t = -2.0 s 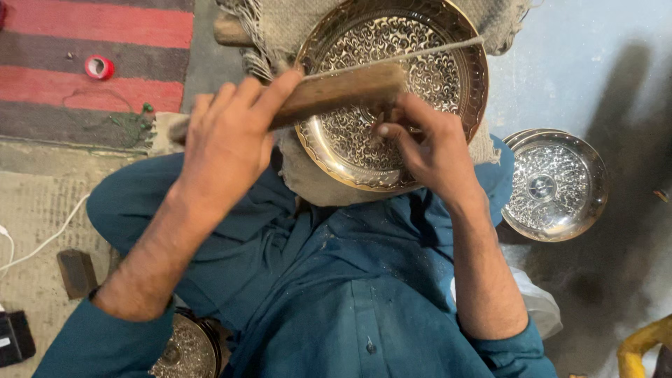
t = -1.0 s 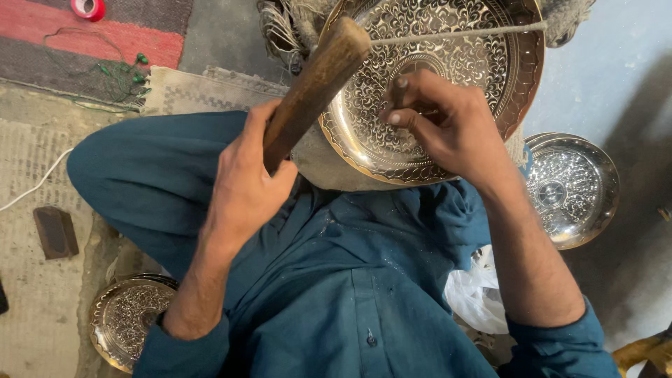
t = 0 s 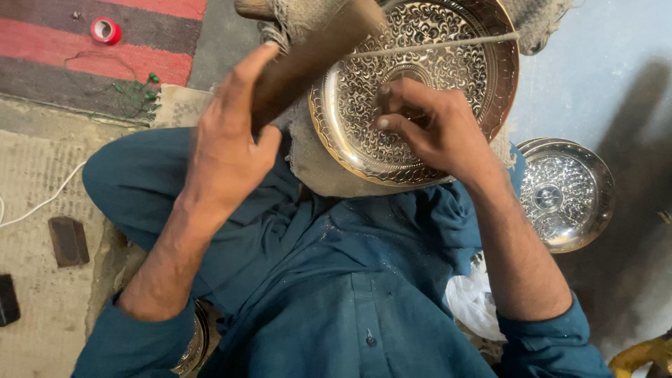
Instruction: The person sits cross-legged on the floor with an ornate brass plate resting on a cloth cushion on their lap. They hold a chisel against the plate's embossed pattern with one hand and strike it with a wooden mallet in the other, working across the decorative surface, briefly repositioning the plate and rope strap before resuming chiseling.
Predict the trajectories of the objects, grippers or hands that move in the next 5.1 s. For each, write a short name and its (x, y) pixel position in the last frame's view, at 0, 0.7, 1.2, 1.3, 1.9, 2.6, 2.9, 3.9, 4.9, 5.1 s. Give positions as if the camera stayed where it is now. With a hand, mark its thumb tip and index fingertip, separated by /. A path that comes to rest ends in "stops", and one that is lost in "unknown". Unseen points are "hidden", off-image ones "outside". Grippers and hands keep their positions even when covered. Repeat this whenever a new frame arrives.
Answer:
wooden mallet stick: (294, 73) (266, 210) (292, 264) stops
small metal chisel: (382, 103) (593, 48) hidden hidden hidden hidden hidden hidden hidden hidden
left hand: (271, 125)/(278, 60) (252, 251)/(261, 206) (278, 212)/(276, 200) (299, 182)/(293, 179) (300, 97)/(286, 89) (307, 103)/(297, 85) (310, 107)/(300, 89) (303, 110)/(302, 92) (311, 113)/(307, 90) (288, 172)/(287, 161)
right hand: (379, 121)/(384, 112) (579, 49)/(598, 39) (450, 77)/(451, 72) (443, 81)/(445, 76) (429, 82)/(431, 77) (435, 97)/(438, 92) (439, 94)/(443, 88) (438, 98)/(442, 91) (467, 100)/(472, 91) (531, 129)/(542, 113)

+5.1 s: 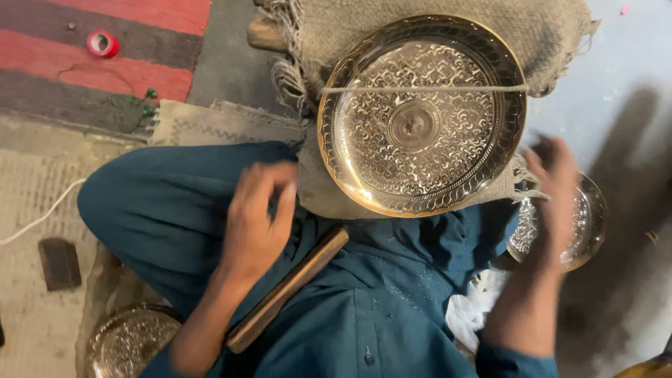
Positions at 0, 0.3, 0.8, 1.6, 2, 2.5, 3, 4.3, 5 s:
wooden mallet stick: (288, 290) (297, 266) (243, 219) (300, 136) (302, 118) (309, 106) (340, 88) (327, 98) (293, 173)
small metal chisel: hidden (575, 221) (412, 152) (404, 150) (403, 148) (402, 147) (401, 145) (396, 149) (382, 146)
left hand: (291, 193)/(289, 182) (307, 277)/(300, 256) (245, 244)/(242, 218) (275, 181)/(275, 121) (276, 140)/(323, 75) (280, 117)/(336, 64) (277, 114)/(335, 62) (281, 116)/(321, 57) (298, 218)/(282, 164)
right hand: (525, 149)/(535, 134) (568, 226)/(571, 217) (401, 168)/(408, 152) (391, 163)/(398, 148) (390, 161)/(398, 144) (388, 160)/(400, 139) (390, 160)/(400, 137) (386, 161)/(397, 137) (383, 166)/(379, 149)

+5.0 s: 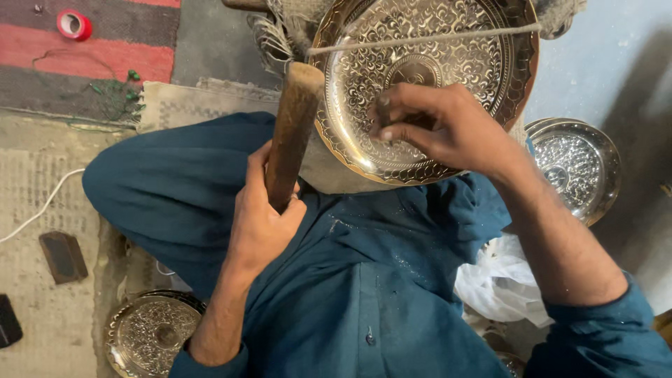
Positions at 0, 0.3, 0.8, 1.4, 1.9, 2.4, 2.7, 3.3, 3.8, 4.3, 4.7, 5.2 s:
wooden mallet stick: (288, 147) (298, 131) (298, 97) (315, 99) (303, 77) (304, 104) (297, 102) (301, 116) (313, 96) (297, 63) (320, 77) (281, 59)
small metal chisel: (380, 113) (378, 110) (376, 108) (374, 105) (372, 106) (371, 105) (369, 104) (378, 104) (377, 101) stops
left hand: (299, 196)/(278, 141) (292, 182)/(277, 130) (293, 155)/(273, 79) (290, 137)/(291, 68) (288, 141)/(289, 70) (280, 138)/(283, 69) (275, 143)/(284, 77) (296, 169)/(280, 103) (281, 134)/(293, 60) (271, 128)/(296, 55) (287, 124)/(291, 50) (280, 121)/(298, 47)

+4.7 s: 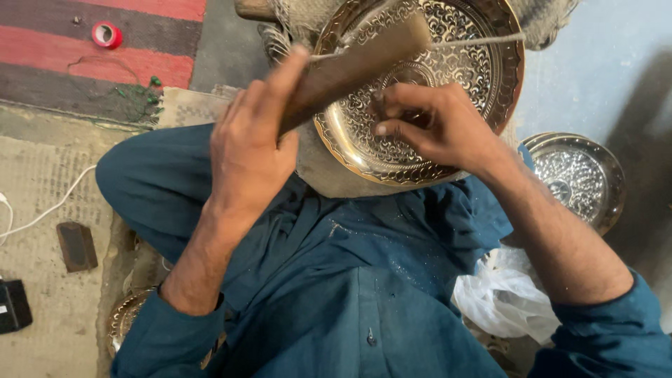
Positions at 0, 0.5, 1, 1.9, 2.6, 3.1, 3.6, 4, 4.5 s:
wooden mallet stick: (323, 84) (288, 66) (292, 73) (314, 89) (316, 96) (305, 91) (281, 83) (310, 102) (263, 86)
small metal chisel: (379, 107) (375, 109) (375, 110) (373, 111) (371, 111) (366, 113) (366, 108) (367, 113) (364, 113)
left hand: (292, 128)/(296, 57) (285, 125)/(303, 55) (297, 130)/(302, 63) (288, 129)/(303, 70) (287, 129)/(291, 65) (279, 135)/(293, 76) (279, 139)/(265, 79) (281, 142)/(280, 79) (274, 140)/(279, 77)
right hand: (380, 130)/(379, 113) (380, 132)/(374, 115) (378, 132)/(378, 116) (375, 134)/(372, 116) (375, 135)/(372, 117) (372, 133)/(367, 117) (376, 130)/(366, 113) (374, 136)/(371, 117) (371, 136)/(366, 120)

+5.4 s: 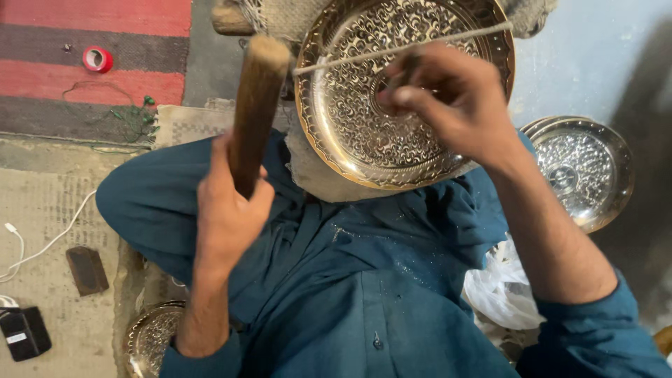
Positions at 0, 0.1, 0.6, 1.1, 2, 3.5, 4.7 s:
wooden mallet stick: (253, 126) (259, 144) (272, 142) (298, 113) (270, 97) (269, 92) (283, 82)
small metal chisel: (402, 78) (424, 74) (391, 111) (392, 115) (388, 119) (387, 115) (387, 113)
left hand: (262, 176)/(242, 129) (273, 190)/(253, 150) (291, 191)/(273, 154) (273, 161)/(271, 100) (251, 113)/(286, 47) (242, 101)/(286, 43) (252, 110)/(281, 40)
right hand: (398, 97)/(393, 80) (410, 95)/(409, 78) (382, 133)/(382, 116) (384, 133)/(384, 115) (381, 131)/(382, 105) stops

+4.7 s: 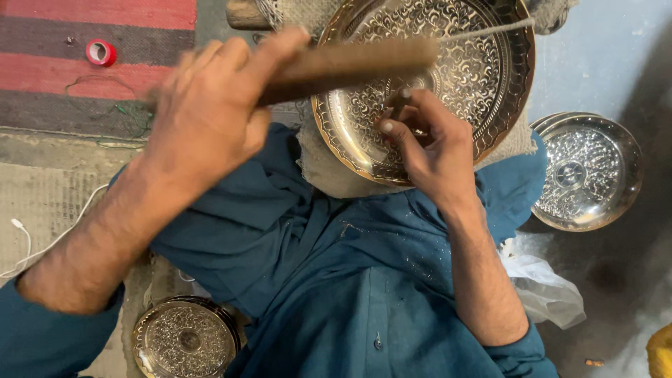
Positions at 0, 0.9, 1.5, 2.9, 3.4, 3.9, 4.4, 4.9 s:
wooden mallet stick: (294, 77) (299, 54) (277, 86) (306, 98) (313, 79) (308, 65) (311, 85) (317, 75)
small metal chisel: (397, 108) (396, 110) (397, 108) (382, 106) (382, 99) (380, 99) (377, 100) (374, 99)
left hand: (262, 105)/(293, 34) (270, 101)/(287, 24) (249, 103)/(284, 42) (272, 132)/(287, 60) (278, 119)/(294, 43) (284, 121)/(288, 44) (279, 124)/(295, 57) (280, 122)/(288, 49)
right hand: (387, 125)/(395, 105) (388, 127)/(390, 103) (389, 124)/(390, 97) (381, 125)/(388, 109) (383, 122)/(384, 108) (380, 123)/(387, 113) (381, 122)/(379, 110) (376, 124)/(374, 104)

